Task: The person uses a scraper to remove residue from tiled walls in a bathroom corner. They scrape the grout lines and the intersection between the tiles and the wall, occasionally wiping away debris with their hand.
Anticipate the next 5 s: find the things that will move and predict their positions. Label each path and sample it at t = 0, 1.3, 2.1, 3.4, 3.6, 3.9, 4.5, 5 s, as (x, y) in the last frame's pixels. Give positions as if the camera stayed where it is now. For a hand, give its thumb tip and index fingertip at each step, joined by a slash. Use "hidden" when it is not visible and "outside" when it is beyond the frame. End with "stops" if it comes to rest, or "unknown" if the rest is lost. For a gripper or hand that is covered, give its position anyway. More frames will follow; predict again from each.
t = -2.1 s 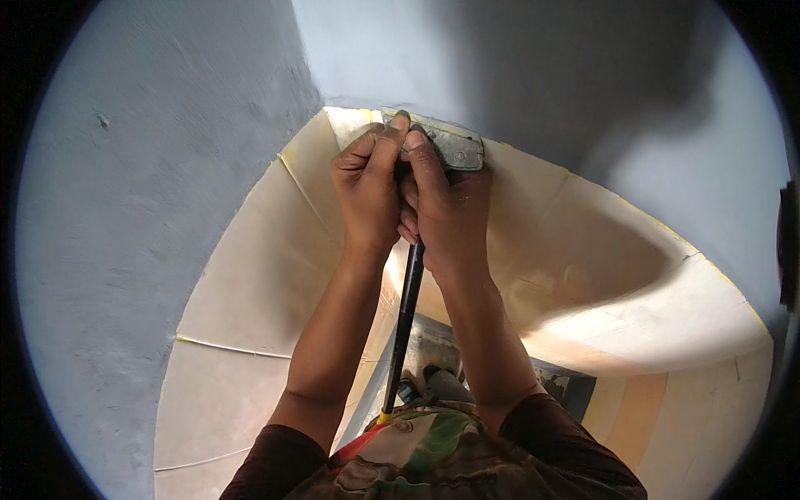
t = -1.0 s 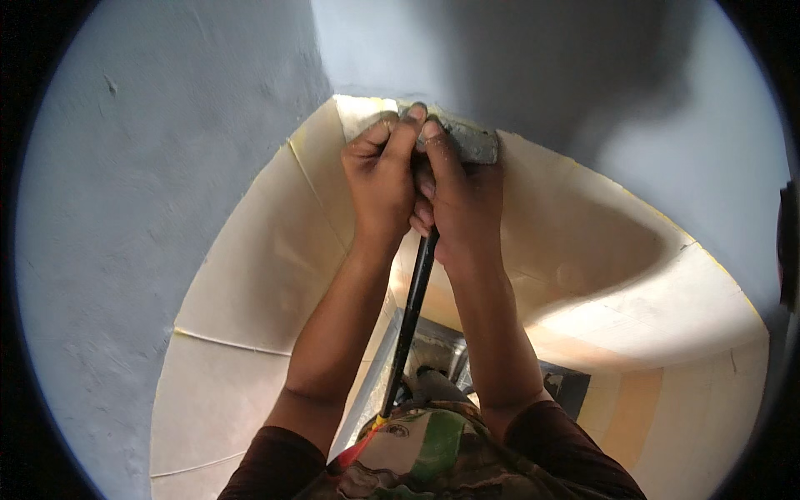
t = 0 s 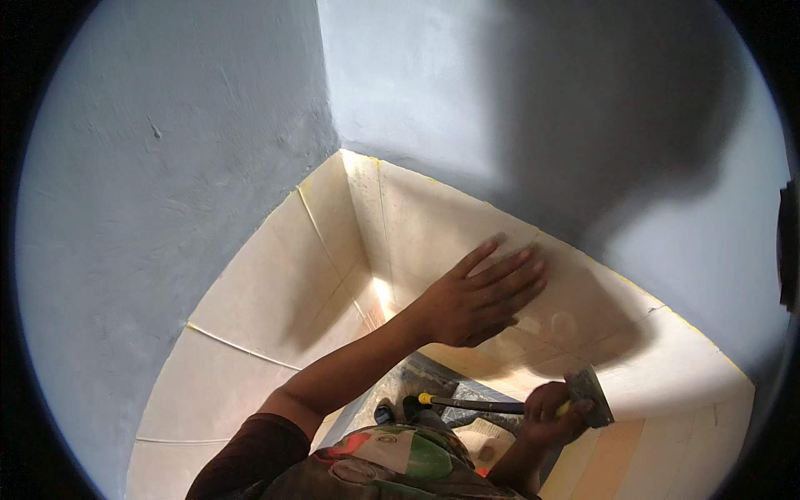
scraper with long black and yellow handle: (512, 407) (482, 319) (513, 342) (504, 305) (504, 305) (494, 298) (493, 334) (437, 310)
left hand: (502, 302)/(509, 240) (465, 345)/(470, 313) (433, 276)/(432, 253) (471, 273)/(456, 218) (471, 273)/(455, 217) (461, 263)/(443, 210) (478, 324)/(461, 273) (445, 316)/(454, 306)
right hand: (586, 404)/(559, 372) (471, 347)/(491, 303) (528, 388)/(537, 383) (530, 355)/(544, 372) (528, 350)/(543, 369) (520, 341)/(536, 363) (478, 353)/(482, 357) (496, 324)/(493, 306)

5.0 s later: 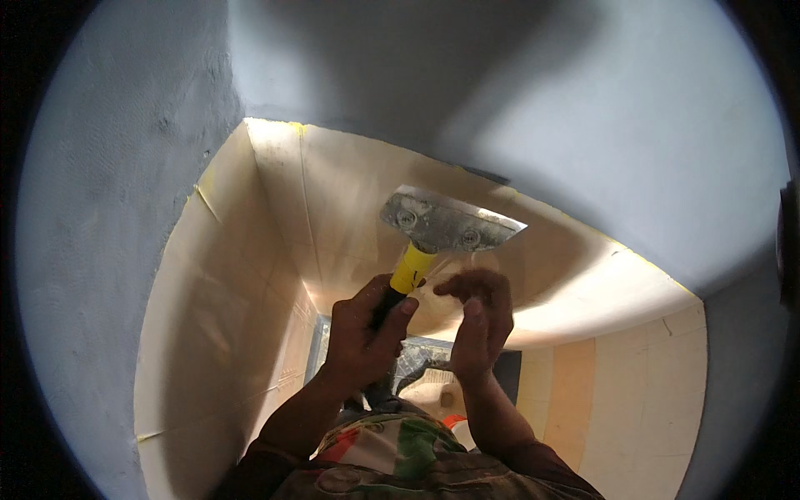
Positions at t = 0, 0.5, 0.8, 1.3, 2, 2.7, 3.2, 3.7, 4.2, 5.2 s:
scraper with long black and yellow handle: (395, 295) (385, 275) (384, 278) (388, 279) (397, 278) (399, 282) (400, 282) (405, 281) (414, 286) (563, 372)
left hand: (408, 301)/(411, 284) (398, 281)/(400, 280) (402, 282)/(403, 283) (404, 281)/(404, 281) (413, 280)/(412, 284) (415, 284)/(414, 287) (417, 281)/(418, 284) (424, 284)/(423, 290) (431, 286)/(428, 292) (463, 230)/(412, 157)
right hand: (467, 297)/(456, 276) (447, 202)/(407, 208) (447, 197)/(406, 212) (451, 193)/(412, 210) (458, 196)/(421, 209) (462, 197)/(425, 208) (462, 203)/(426, 216) (469, 200)/(433, 213) (477, 206)/(441, 220) (644, 367)/(624, 348)

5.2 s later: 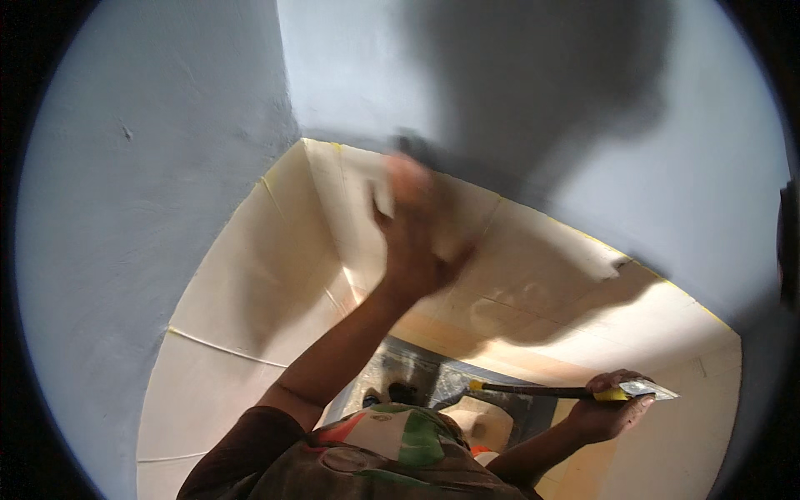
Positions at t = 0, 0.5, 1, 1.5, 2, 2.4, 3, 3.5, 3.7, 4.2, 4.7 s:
scraper with long black and yellow handle: (569, 392) (530, 372) (488, 364) (495, 345) (400, 323) (377, 304) (344, 290) stops
left hand: (475, 237)/(423, 170) (450, 303)/(460, 294) outside outside/(596, 444) (411, 360)/(417, 333) (385, 326)/(391, 322) (343, 162)/(355, 189) (339, 159)/(348, 186) (342, 161)/(348, 190) stops
right hand: (656, 398)/(637, 375) (602, 351)/(573, 342) (541, 322)/(517, 325) (515, 320)/(501, 321) (408, 224)/(370, 262) (360, 226)/(354, 226) (349, 194)/(353, 207) (343, 190)/(353, 200) (344, 190)/(352, 196) (353, 189)/(364, 199) (348, 193)/(360, 198)

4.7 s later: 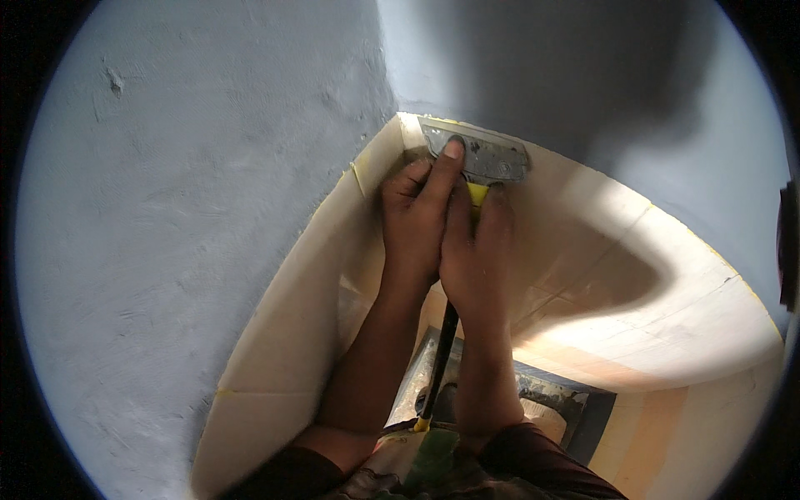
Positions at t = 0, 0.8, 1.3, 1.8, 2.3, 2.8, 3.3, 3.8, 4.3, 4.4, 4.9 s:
scraper with long black and yellow handle: (451, 310) (450, 315) (446, 309) (450, 308) (459, 310) (473, 327) (470, 328) (473, 336) (478, 341) (477, 338) (498, 348)
left hand: (454, 145)/(460, 188) (452, 150)/(456, 189) (445, 134)/(451, 174) (453, 138)/(459, 176) (469, 150)/(473, 187) (490, 175)/(505, 199) (486, 164)/(503, 189) (487, 158)/(505, 181) (490, 153)/(509, 177) (490, 149)/(509, 176) (547, 239)/(532, 229)
right hand: (459, 187)/(467, 193) (455, 189)/(465, 192) (454, 184)/(465, 188) (459, 186)/(469, 188) (471, 188)/(480, 190) (492, 212)/(494, 220) (489, 202)/(497, 203) (495, 198)/(505, 202) (497, 195)/(506, 197) (500, 193)/(510, 194) (537, 280)/(529, 294)

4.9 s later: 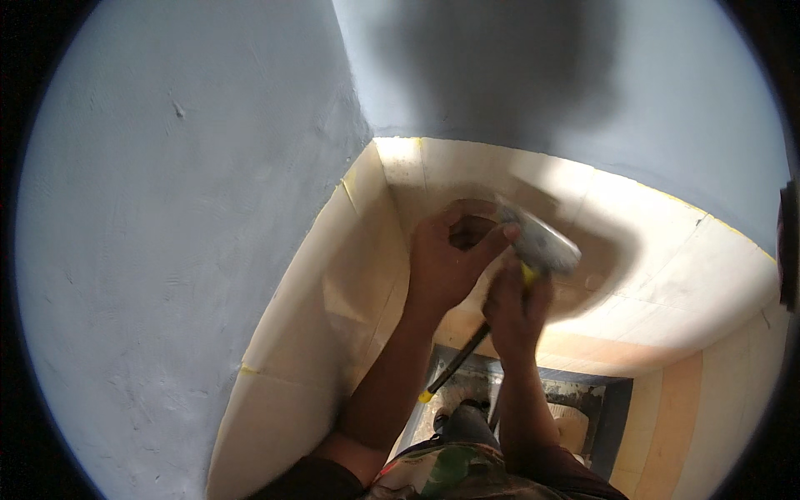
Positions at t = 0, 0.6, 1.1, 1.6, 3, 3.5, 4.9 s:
scraper with long black and yellow handle: (485, 329) (590, 384) (609, 374) (590, 364) (609, 360) (589, 333) (551, 306)
left hand: (506, 221)/(495, 218) (543, 260)/(532, 241) (523, 280)/(492, 221) (516, 306)/(515, 278) (543, 394)/(536, 384) (567, 288)/(574, 279) (524, 351)/(521, 373)
right hand: (510, 263)/(506, 277) (622, 342)/(619, 347) (627, 342)/(634, 338) (600, 332)/(606, 332) (694, 325)/(671, 307) (611, 247)/(594, 276) (594, 196)/(575, 235)

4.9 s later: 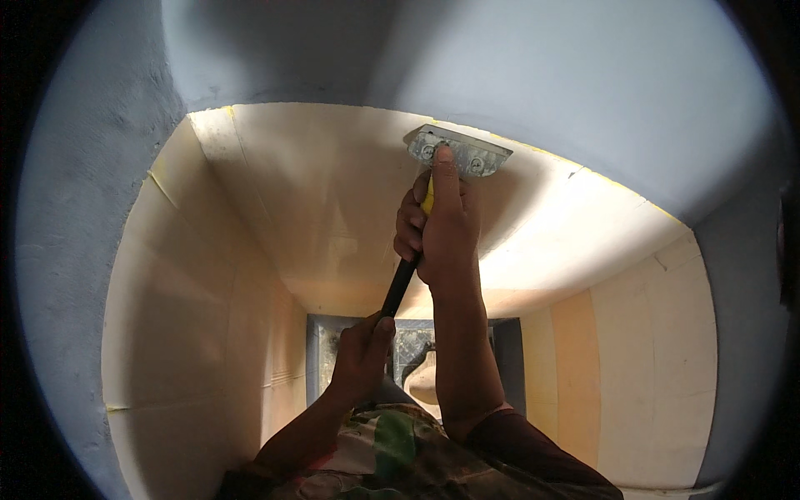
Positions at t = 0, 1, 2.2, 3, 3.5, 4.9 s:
scraper with long black and yellow handle: (405, 270) (391, 260) (452, 267) (450, 271) (448, 275) (446, 297)
left hand: (387, 319)/(391, 339) (380, 309)/(384, 334) (433, 325)/(429, 343) (435, 326)/(430, 342) (433, 327)/(435, 335) (490, 163)/(488, 203)
right hand: (445, 148)/(423, 192) (427, 130)/(405, 183) (498, 155)/(463, 212) (503, 149)/(469, 201) (500, 151)/(467, 202) (425, 374)/(413, 381)

